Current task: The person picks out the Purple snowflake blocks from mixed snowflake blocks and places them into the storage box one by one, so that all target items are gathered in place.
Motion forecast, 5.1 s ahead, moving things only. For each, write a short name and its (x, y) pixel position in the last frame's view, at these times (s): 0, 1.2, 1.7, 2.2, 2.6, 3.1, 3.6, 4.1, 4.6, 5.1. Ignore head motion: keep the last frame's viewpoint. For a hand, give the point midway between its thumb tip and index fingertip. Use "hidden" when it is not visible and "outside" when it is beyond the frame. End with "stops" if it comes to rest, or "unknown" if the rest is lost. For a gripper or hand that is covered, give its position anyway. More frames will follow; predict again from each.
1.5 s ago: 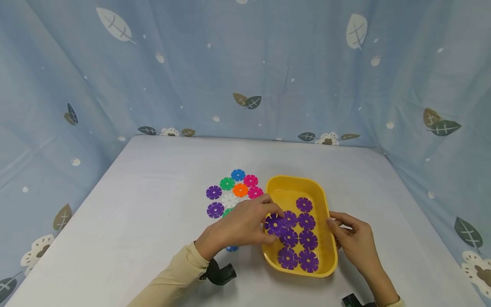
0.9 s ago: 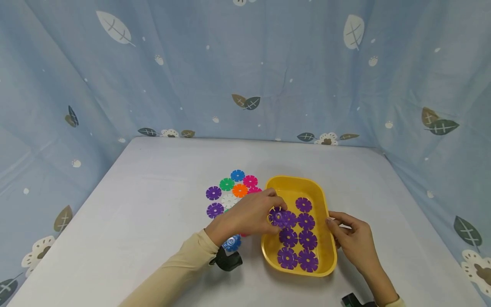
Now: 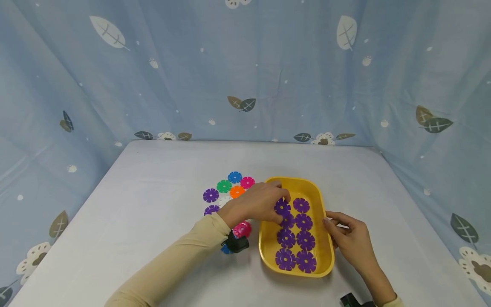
left hand: (286, 214) (285, 209) (287, 208) (288, 209) (288, 210) (293, 208) (292, 214) (287, 233) (285, 257) (276, 277)

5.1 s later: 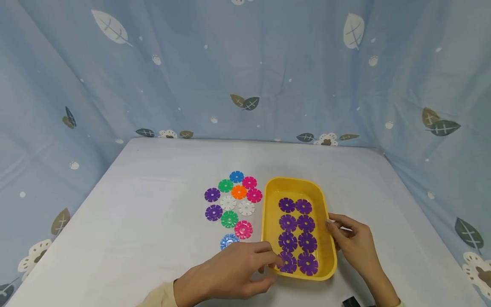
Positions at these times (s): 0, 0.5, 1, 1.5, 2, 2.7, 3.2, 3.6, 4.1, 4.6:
left hand: (278, 280) (268, 295) (242, 292) (218, 270) (205, 236) (212, 215) (214, 214) (214, 215) (213, 218) (212, 222)

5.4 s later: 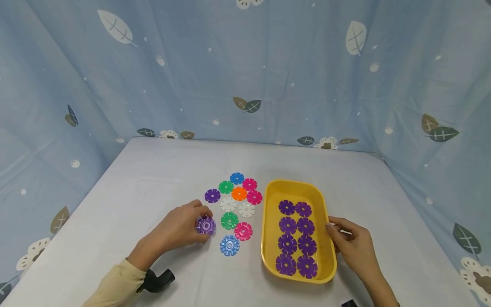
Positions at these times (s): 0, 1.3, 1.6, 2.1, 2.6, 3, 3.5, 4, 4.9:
purple snowflake block: (206, 226) (225, 265) (237, 273) (252, 275) (262, 268) (272, 259) (283, 253) (283, 244) (284, 255)
left hand: (208, 231) (230, 274) (243, 281) (258, 285) (266, 277) (275, 268) (286, 262) (282, 251) (282, 265)

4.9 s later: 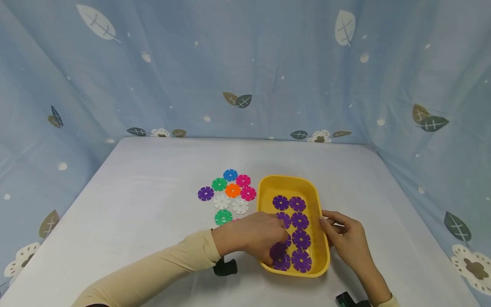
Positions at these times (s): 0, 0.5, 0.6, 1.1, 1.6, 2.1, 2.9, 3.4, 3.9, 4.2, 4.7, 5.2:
purple snowflake block: (278, 251) (275, 254) (275, 254) (274, 255) (269, 257) stops
left hand: (276, 260) (273, 263) (272, 263) (270, 263) (277, 256) (284, 272) outside outside (237, 305) (229, 297) (212, 271) (197, 241)

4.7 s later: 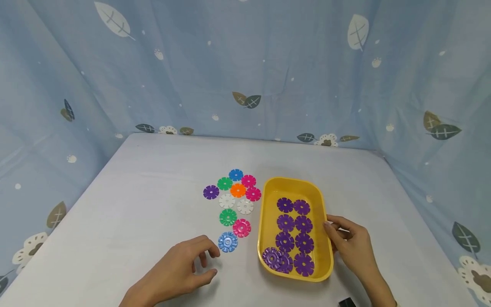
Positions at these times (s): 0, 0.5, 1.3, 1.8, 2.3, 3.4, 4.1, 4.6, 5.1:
purple snowflake block: (211, 192) (211, 192) (211, 192) (211, 192) (211, 192) (212, 191) (206, 196) (201, 202) (197, 209)
left hand: (216, 270) (202, 238) (199, 205) (203, 195) (208, 191) (211, 194) (207, 201) (203, 207) (198, 214)

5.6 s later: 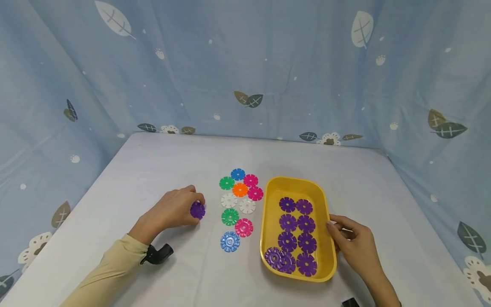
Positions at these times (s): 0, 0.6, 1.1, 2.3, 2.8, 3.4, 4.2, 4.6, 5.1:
purple snowflake block: (197, 210) (199, 217) (204, 230) (223, 261) (235, 262) (253, 256) (278, 239) (281, 233) (284, 234)
left hand: (197, 217) (202, 223) (208, 236) (227, 270) (240, 271) (258, 264) (283, 248) (285, 241) (288, 242)

